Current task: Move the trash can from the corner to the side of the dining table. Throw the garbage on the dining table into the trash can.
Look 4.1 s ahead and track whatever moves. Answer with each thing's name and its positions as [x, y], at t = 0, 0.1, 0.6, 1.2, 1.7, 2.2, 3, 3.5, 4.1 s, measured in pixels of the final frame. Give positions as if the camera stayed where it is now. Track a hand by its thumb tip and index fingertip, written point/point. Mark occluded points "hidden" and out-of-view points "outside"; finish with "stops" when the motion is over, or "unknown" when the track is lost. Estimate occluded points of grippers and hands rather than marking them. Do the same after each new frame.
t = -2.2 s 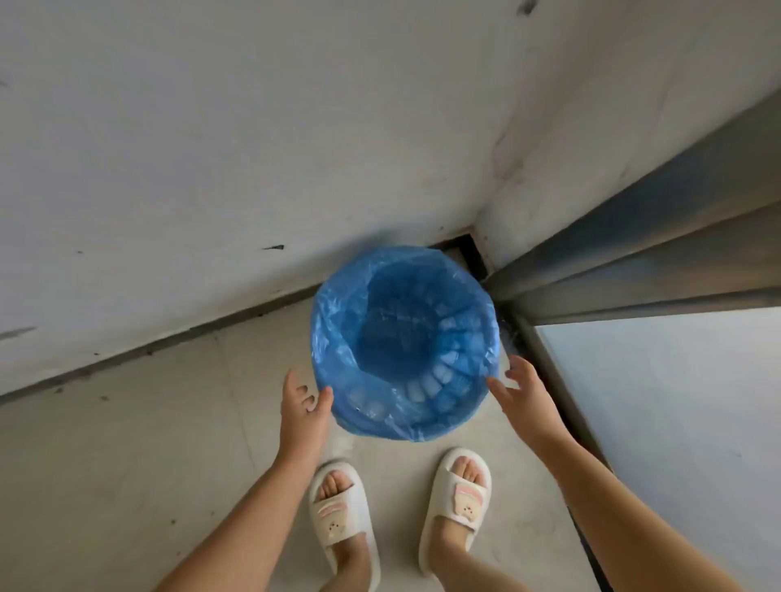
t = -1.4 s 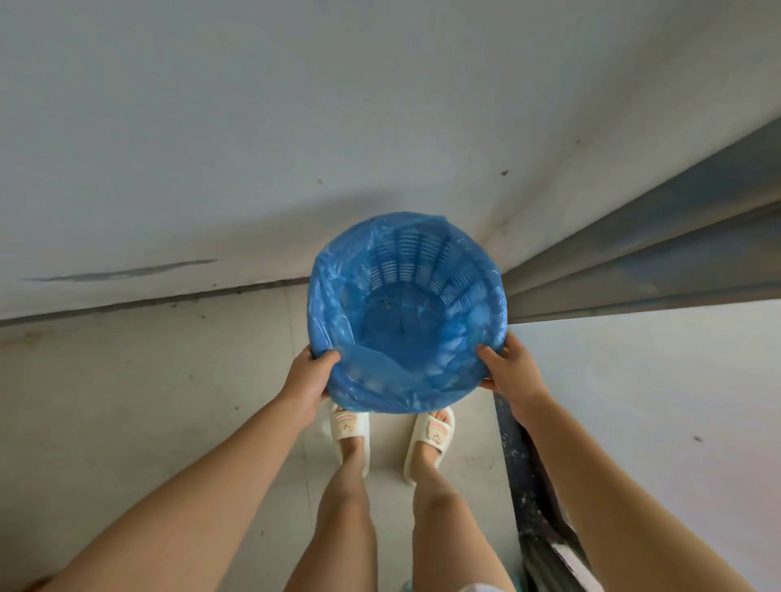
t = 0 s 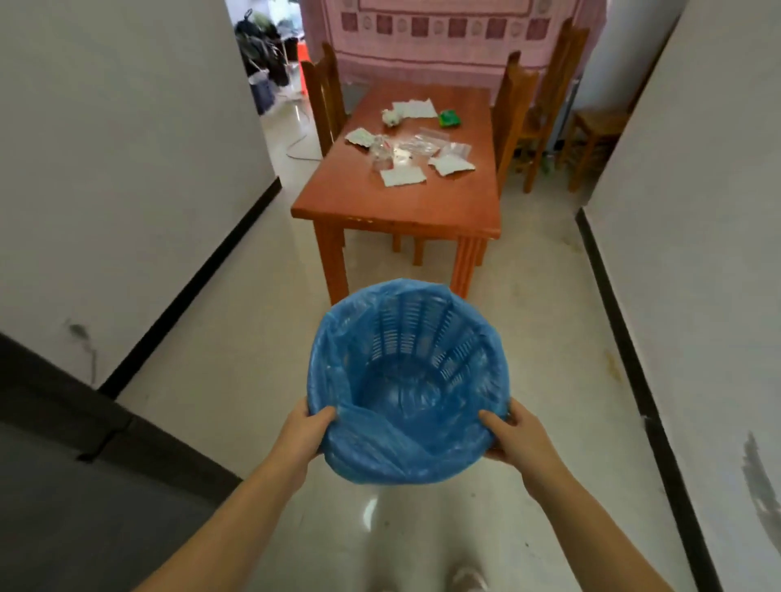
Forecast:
blue trash can with bag liner: [408, 381] [385, 357] [300, 260] [226, 174] [263, 150] [288, 164] [287, 155] [303, 153] [307, 148]
small flat white napkin: [403, 176] [403, 176] [403, 176] [403, 176] [403, 176] [403, 176] [304, 200] [312, 216] [312, 216]
clear plastic bottle: [381, 151] [381, 151] [381, 151] [381, 151] [381, 151] [381, 151] [381, 151] [382, 144] [317, 116]
left hand: [338, 409]/[336, 391] [320, 388]/[318, 372] [255, 286]/[249, 280] [185, 181]/[188, 175] [240, 142]/[244, 141] [272, 152]/[276, 155] [271, 142]/[280, 147] [287, 140]/[294, 144] [295, 134]/[303, 139]
right hand: [478, 409]/[478, 395] [452, 379]/[451, 364] [353, 266]/[351, 262] [268, 191]/[271, 195] [332, 155]/[336, 158] [394, 181]/[400, 184] [287, 152]/[294, 151] [374, 142]/[398, 133] [308, 109]/[334, 110]

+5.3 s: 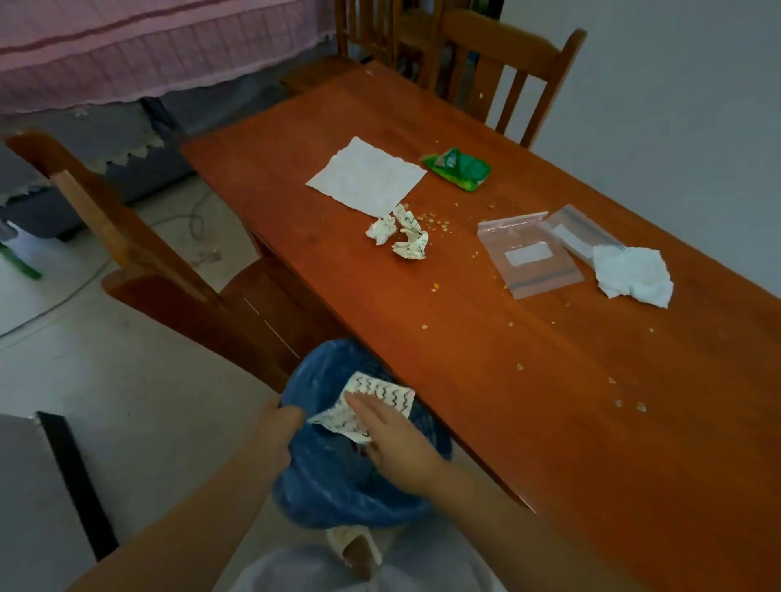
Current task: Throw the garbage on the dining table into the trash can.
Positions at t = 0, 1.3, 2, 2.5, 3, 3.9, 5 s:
blue trash can with bag liner: [359, 442] [374, 429] [385, 421] [362, 421] [357, 413] [347, 403] [321, 377]
wrinkled white tissue: [633, 273] [366, 430] [353, 434] [353, 434] [353, 434] [353, 434] hidden
large clear zip bag: [528, 254] [528, 254] [529, 251] [372, 340] [349, 420] [349, 420] hidden
small clear zip bag: [580, 234] [580, 234] [580, 234] [580, 234] [580, 234] [403, 268] [316, 381]
crumpled scribbled paper: [410, 234] [410, 234] [410, 234] [410, 234] [410, 234] [410, 234] [383, 267]
left hand: [299, 429]/[312, 405] [324, 420]/[330, 400] [338, 419]/[340, 392] [303, 418]/[313, 396] [303, 410]/[307, 388] [289, 407]/[294, 387] [266, 383]/[271, 362]
right hand: [371, 442]/[349, 391] [382, 406]/[359, 395] [529, 266]/[559, 243] [403, 353]/[393, 355] [497, 265]/[486, 258] [421, 289]/[406, 277] [382, 245]/[383, 238]

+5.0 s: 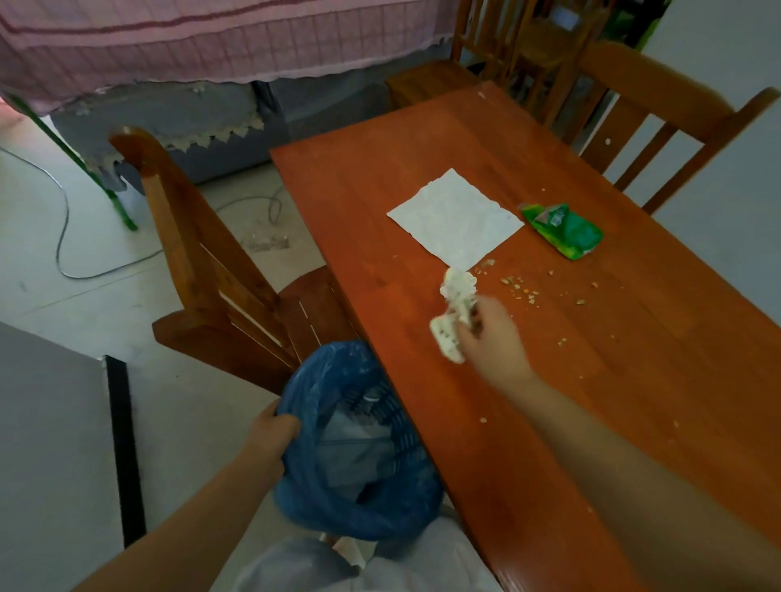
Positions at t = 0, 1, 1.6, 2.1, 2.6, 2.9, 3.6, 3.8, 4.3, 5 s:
blue trash can with bag liner: [355, 442] [348, 437] [348, 424] [348, 430] [351, 426] [354, 420] [342, 463] [319, 514] outside [371, 568]
crumpled scribbled paper: [450, 330] [321, 469] [321, 469] hidden hidden hidden hidden hidden hidden hidden
small white tissue wad: [458, 284] [361, 373] hidden hidden hidden hidden hidden hidden hidden hidden
large flat white napkin: [455, 220] [455, 220] [459, 217] [394, 317] [377, 579] stops
green plastic pouch: [563, 229] [563, 229] [563, 229] [563, 229] [563, 229] [548, 223] [344, 383] [363, 549] stops
left hand: [298, 438]/[309, 408] [289, 431]/[291, 400] [292, 418]/[300, 391] [291, 421]/[301, 397] [301, 416]/[309, 391] [306, 408]/[311, 381] [273, 463]/[284, 431] [234, 526]/[243, 475] outside/[261, 591] outside/[318, 589]
right hand: [458, 318]/[460, 308] [371, 382]/[354, 363] [445, 253]/[452, 233] [393, 309]/[371, 309] [456, 260]/[442, 249] [547, 238]/[554, 220] [356, 413]/[347, 395] [342, 482]/[351, 442] [421, 579]/[417, 583] [416, 552]/[416, 541]

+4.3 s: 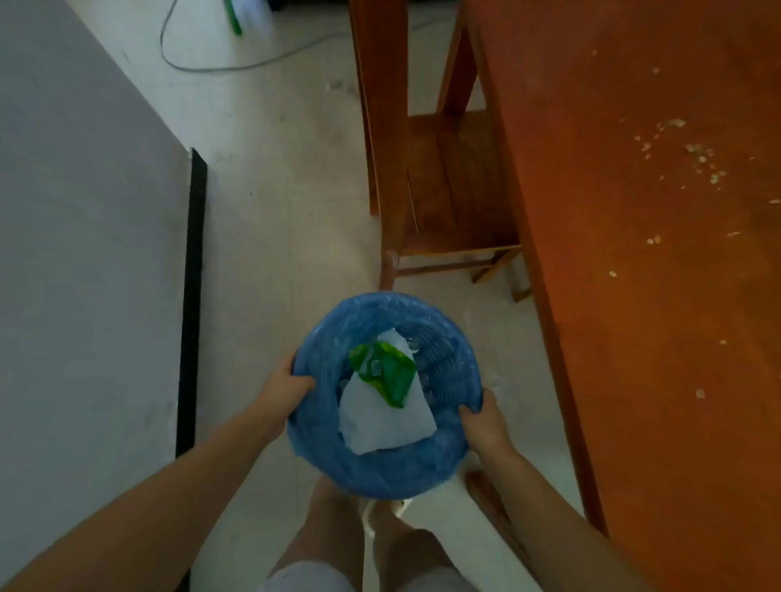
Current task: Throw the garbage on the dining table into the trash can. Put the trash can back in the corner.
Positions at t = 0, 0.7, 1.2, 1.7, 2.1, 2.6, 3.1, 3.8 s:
blue trash can with bag liner: [384, 395] [386, 406] stops
left hand: [313, 386]/[321, 352] [340, 414]/[337, 402] [311, 415]/[317, 392] [314, 586]/outside outside outside outside unknown
right hand: [460, 407]/[455, 409] [430, 411]/[431, 404] [448, 425]/[459, 405] outside outside outside unknown

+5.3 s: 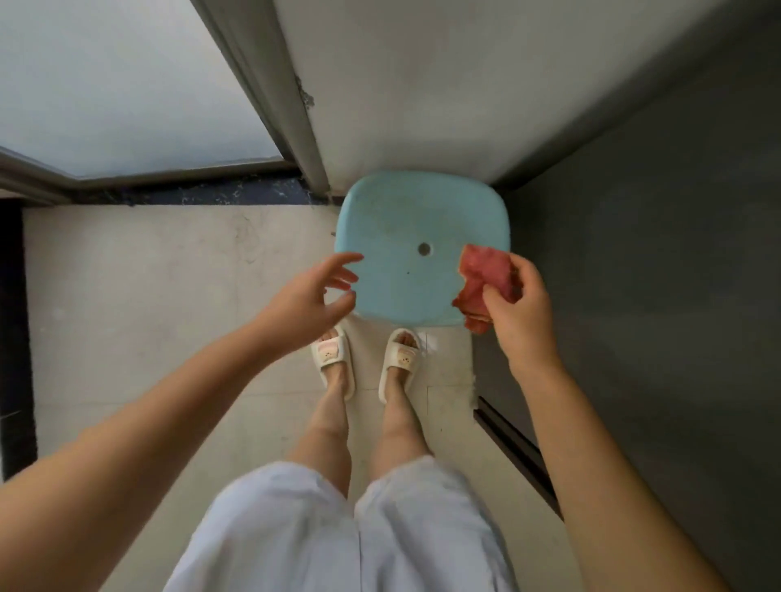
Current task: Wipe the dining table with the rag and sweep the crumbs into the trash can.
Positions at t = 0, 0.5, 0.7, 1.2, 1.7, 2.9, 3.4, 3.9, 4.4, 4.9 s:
pink rag: [484, 284] [438, 350] [355, 399] outside outside outside outside outside outside outside
left hand: [354, 291]/[365, 254] [36, 569]/outside outside outside outside outside outside outside outside outside
right hand: [485, 284]/[489, 254] [435, 329]/[443, 272] [354, 369]/[330, 312] outside outside outside outside outside outside outside

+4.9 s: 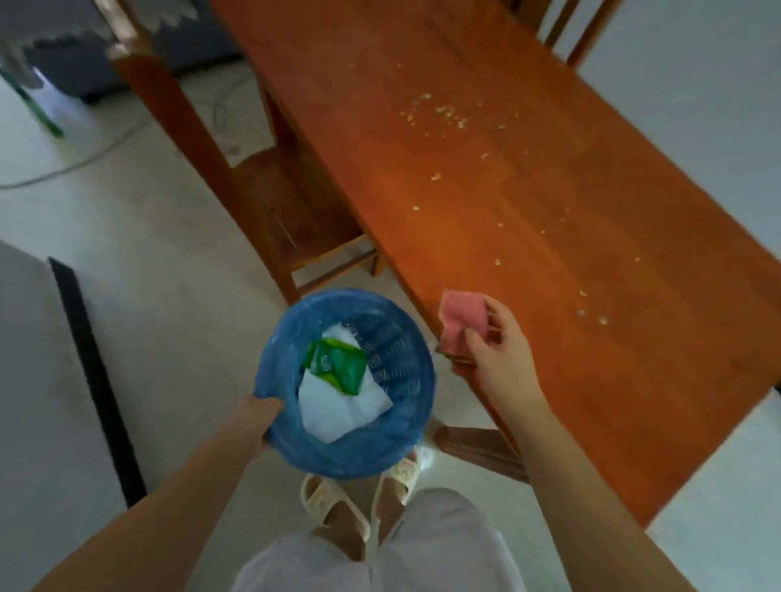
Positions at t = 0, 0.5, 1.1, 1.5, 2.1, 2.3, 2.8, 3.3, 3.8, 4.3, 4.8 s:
blue trash can with bag liner: [345, 382] [400, 384] [389, 362] [411, 382] [401, 380] [403, 372] [380, 334] [361, 299] [353, 281] [342, 262] [324, 230]
pink rag: [464, 326] [665, 335] [433, 340] [666, 321] [439, 363] [611, 271] [546, 240] [434, 235] [495, 202] [406, 176] [343, 193]
left hand: [290, 392]/[280, 403] [347, 402]/[357, 402] [353, 391]/[347, 392] [368, 398]/[361, 398] [365, 406]/[350, 403] [361, 399]/[345, 399] [344, 360]/[333, 361] [321, 303]/[320, 306] [316, 293]/[311, 297] [306, 275]/[303, 277] [292, 237]/[293, 238]
right hand: [466, 331]/[466, 299] [656, 334]/[695, 325] [447, 361]/[425, 329] [678, 341]/[676, 308] [465, 376]/[444, 346] [619, 291]/[621, 259] [560, 260]/[543, 243] [449, 248]/[441, 220] [505, 217]/[500, 198] [420, 193]/[405, 167] [360, 204]/[343, 186]

